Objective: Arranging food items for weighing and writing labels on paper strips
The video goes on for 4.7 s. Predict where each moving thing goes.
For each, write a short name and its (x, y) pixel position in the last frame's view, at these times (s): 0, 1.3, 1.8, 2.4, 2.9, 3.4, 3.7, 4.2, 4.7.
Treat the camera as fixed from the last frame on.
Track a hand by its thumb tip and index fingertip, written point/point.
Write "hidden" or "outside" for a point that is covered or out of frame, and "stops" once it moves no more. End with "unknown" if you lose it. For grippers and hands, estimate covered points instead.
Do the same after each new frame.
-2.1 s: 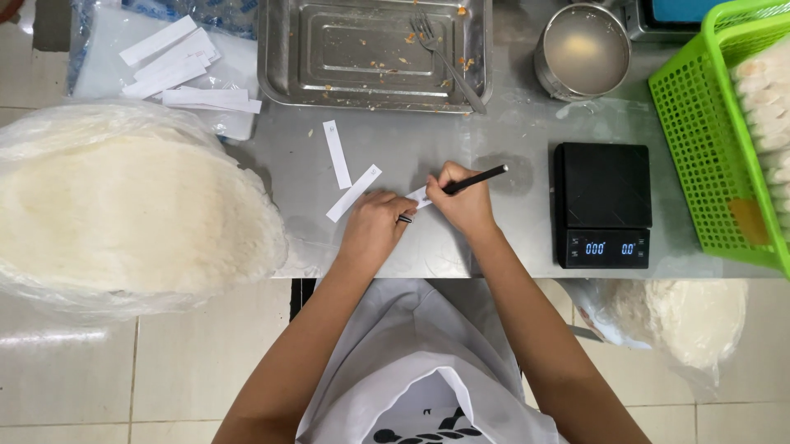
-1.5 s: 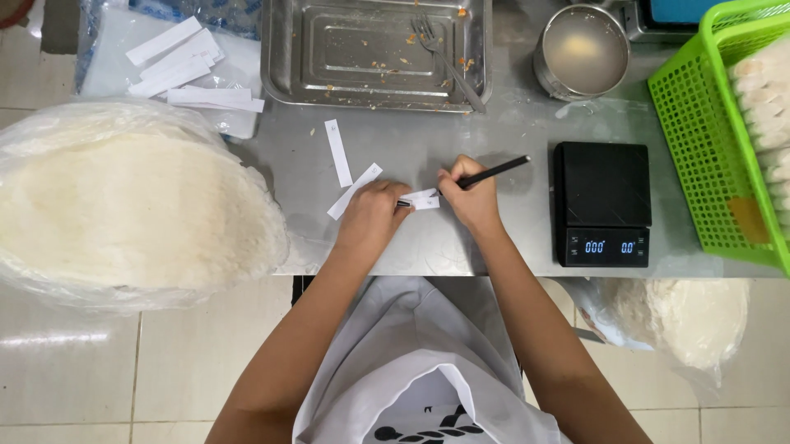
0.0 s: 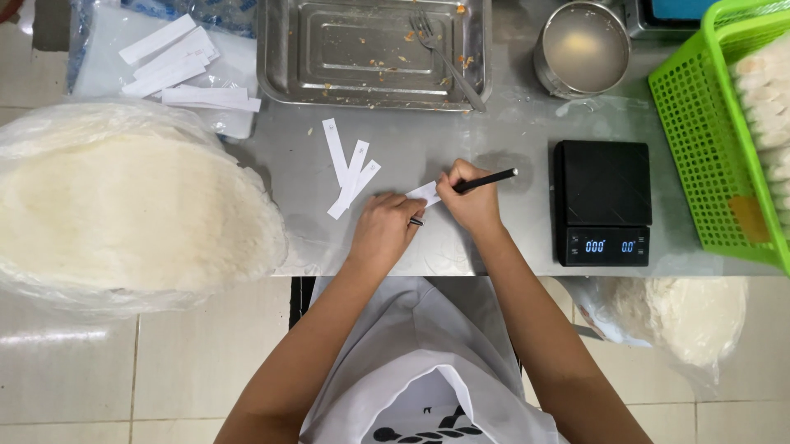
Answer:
black pen: (481, 181) (506, 173) (508, 173) (501, 183) (494, 178) (488, 183) (489, 179) (497, 174) (520, 178)
black pen cap: (416, 222) (411, 194) (400, 192) (331, 183) (418, 219) (420, 219) (419, 219) (418, 216) (409, 195)
white paper strip: (420, 196) (422, 190) (393, 180) (356, 167) (340, 171) stops
white paper strip: hidden hidden (420, 203) (420, 203) (435, 197) (432, 195) (431, 196) (431, 195) (409, 196)
left hand: (416, 216)/(421, 216) (412, 200)/(415, 196) (400, 203)/(398, 195) (337, 187)/(345, 172) (423, 212)/(429, 207) (424, 210)/(431, 205) (423, 210)/(431, 204) (417, 211)/(430, 197) (411, 199)/(416, 194)
right hand: (439, 176)/(451, 189) (463, 165)/(475, 181) (466, 163)/(479, 179) (458, 165)/(472, 168) (446, 173)/(460, 186) (449, 174)/(459, 188) (449, 174)/(460, 188) (455, 169)/(466, 181) (481, 162)/(494, 179)

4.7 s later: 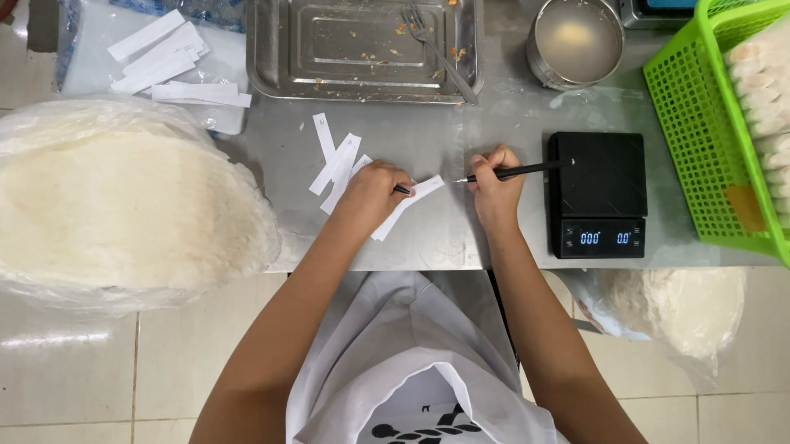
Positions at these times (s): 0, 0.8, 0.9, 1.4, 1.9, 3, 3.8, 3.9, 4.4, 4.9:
black pen: (513, 171) (486, 168) (486, 168) (486, 166) (515, 163) (483, 156) (484, 155) (494, 151) (517, 164) (519, 166)
black pen cap: (402, 190) (418, 213) (418, 213) (417, 212) (414, 199) (416, 197) (416, 198) (414, 192) (394, 203) (384, 191)
white paper strip: (401, 191) (342, 167) (342, 167) (342, 167) (342, 167) hidden hidden hidden hidden hidden
white paper strip: (420, 191) (429, 189) (430, 186) (429, 188) (428, 189) (346, 175) (346, 175) (346, 175) hidden hidden
paper strip with red print: hidden hidden hidden hidden hidden (431, 175) (428, 177) (425, 177) (423, 181) (355, 157)
left hand: (405, 194)/(409, 190) (421, 206)/(430, 197) (419, 205)/(429, 197) (420, 203)/(428, 197) (412, 197)/(415, 189) (417, 194)/(425, 190) (415, 192)/(423, 187) (416, 191)/(424, 181) (395, 206)/(391, 192) (374, 185)/(372, 184)
right hand: (474, 156)/(487, 173) (444, 164)/(456, 176) (445, 165)/(457, 177) (448, 164)/(459, 176) (473, 152)/(485, 167) (442, 154)/(453, 165) (444, 152)/(455, 164) (450, 150)/(462, 162) (476, 154)/(489, 169) (477, 153)/(490, 169)

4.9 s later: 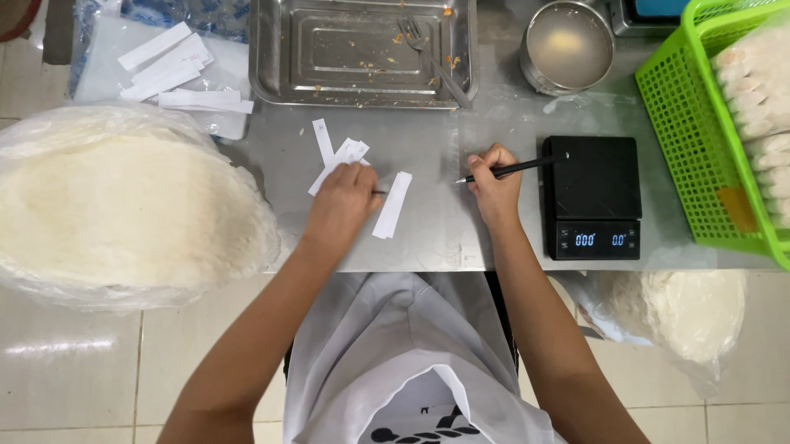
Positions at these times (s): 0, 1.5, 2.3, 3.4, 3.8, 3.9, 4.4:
black pen: (512, 168) (482, 188) (479, 184) (511, 175) stops
black pen cap: (380, 192) (406, 215) (407, 222) (387, 214) (396, 153) (401, 145) (407, 128)
paper strip with red print: (348, 155) (332, 157) stops
white paper strip: (393, 205) (422, 208) (423, 206) (412, 199) (411, 201) (411, 201) (419, 191)
left hand: (371, 186)/(368, 184) (415, 214)/(421, 209) (407, 216)/(421, 211) (389, 217)/(389, 195) (397, 158)/(393, 139) (405, 160)/(398, 140) (401, 201)/(396, 200)
right hand: (471, 155)/(484, 171) (435, 176)/(453, 184) (439, 180)/(452, 191) (470, 163)/(485, 178) stops

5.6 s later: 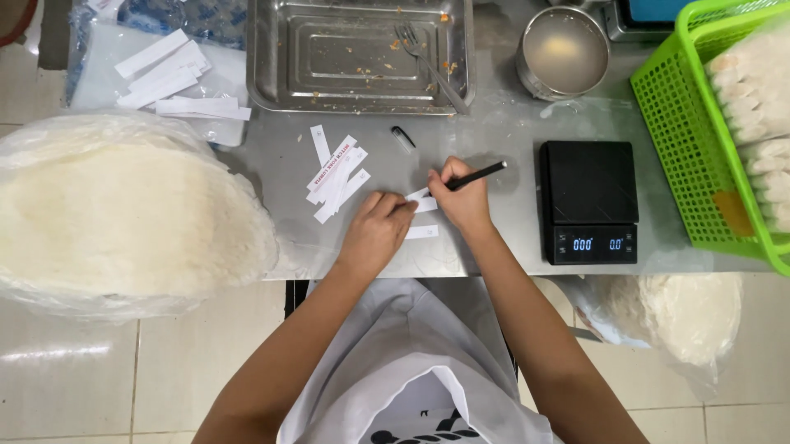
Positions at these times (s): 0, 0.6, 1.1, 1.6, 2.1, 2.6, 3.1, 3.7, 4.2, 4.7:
black pen: (473, 176) (473, 180) (483, 173) (498, 177) stops
white paper strip: (417, 196) (407, 189) (405, 193) (413, 194) (401, 200) (391, 207) stops
paper strip with red print: hidden hidden hidden hidden hidden (400, 200) (355, 199) (369, 190) (374, 181) (381, 183)
left hand: (411, 214)/(415, 207) (409, 213)/(414, 207) (403, 209)/(413, 203) (403, 199)/(399, 190) (377, 203)/(373, 195) (377, 204)/(370, 210) (318, 177)/(316, 177) (354, 204)/(360, 188) (359, 187)/(359, 191) (383, 183)/(386, 183)
right hand: (428, 172)/(443, 184) (434, 173)/(444, 185) (442, 168)/(452, 181) (460, 162)/(473, 177) stops

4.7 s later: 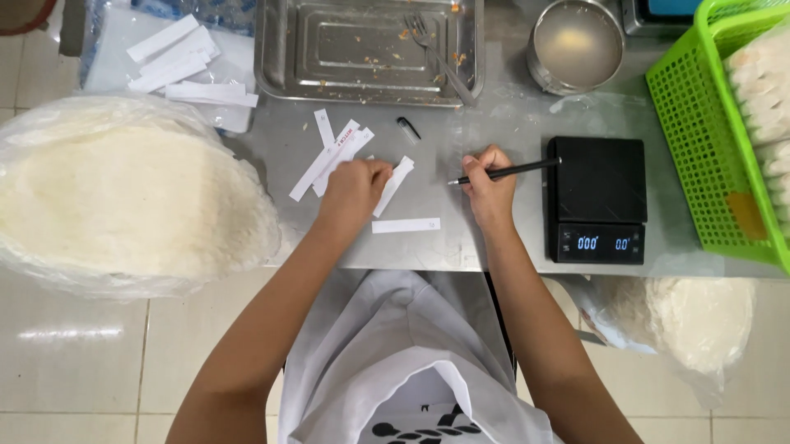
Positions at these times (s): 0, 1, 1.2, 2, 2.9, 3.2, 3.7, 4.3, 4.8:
black pen: (504, 171) (490, 174) (486, 175) (491, 171) (488, 171) (486, 173) (487, 172) (525, 186) (523, 187)
white paper strip: (406, 224) (406, 224) (406, 224) (406, 224) (406, 224) (406, 224) (406, 224) (406, 224) (412, 202)
white paper strip: (394, 186) (394, 186) (394, 186) (394, 186) (410, 165) (402, 162) (403, 167) (404, 186) (403, 196)
paper strip with red print: (385, 176) (435, 189) (433, 189) (432, 187) (422, 197) (422, 197) (422, 197) (422, 197) (415, 195)
left hand: (387, 176)/(390, 177) (418, 195)/(426, 196) (417, 196)/(425, 198) (415, 195)/(426, 196) (414, 202)/(419, 208) (414, 201)/(418, 207) (414, 201)/(420, 206) (400, 212)/(404, 196) (411, 209)/(401, 199)
right hand: (465, 158)/(478, 174) (449, 167)/(458, 179) (448, 170)/(458, 181) (453, 167)/(462, 178) (445, 168)/(456, 180) (446, 170)/(456, 182) (448, 170)/(458, 181) (485, 164)/(494, 184) (483, 166)/(492, 184)

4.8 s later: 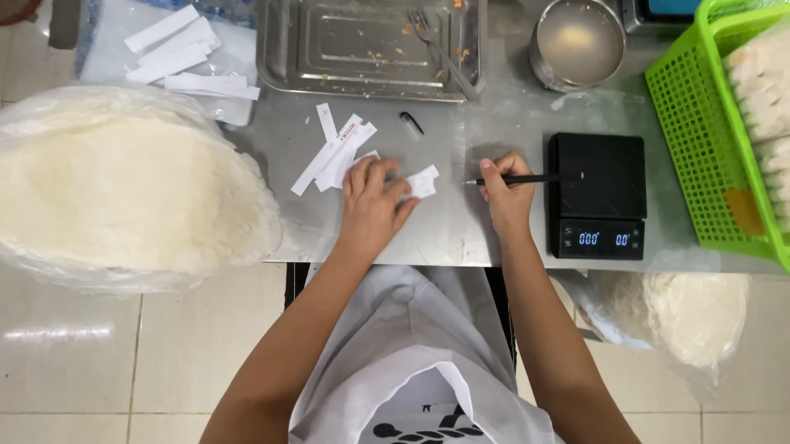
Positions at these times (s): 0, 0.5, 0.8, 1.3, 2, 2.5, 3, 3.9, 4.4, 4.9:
black pen: (525, 179) (517, 178) (480, 152) (403, 141) (275, 118) (274, 143) stops
bunch of paper strips: hidden (372, 160) (374, 166) (357, 172) (342, 186) (386, 197) (396, 146) (589, 176) outside hidden
white paper strip: hidden hidden hidden hidden hidden hidden (394, 209) (428, 257) (435, 215) (642, 150)
left hand: (413, 200)/(403, 190) (373, 168)/(362, 145) (381, 196)/(362, 150) (357, 182)/(335, 150) (285, 135)/(262, 119) (371, 213)/(375, 195) (342, 164)/(332, 138) (405, 269)/(415, 263) (471, 207)/(479, 204) (635, 129)/(647, 122)
right hand: (486, 158)/(494, 176) (493, 156)/(494, 177) (455, 160)/(462, 144) (391, 158)/(388, 157) (378, 192)/(350, 163) (401, 214)/(395, 184) (416, 172)/(416, 168) (576, 193)/(561, 191) outside unknown

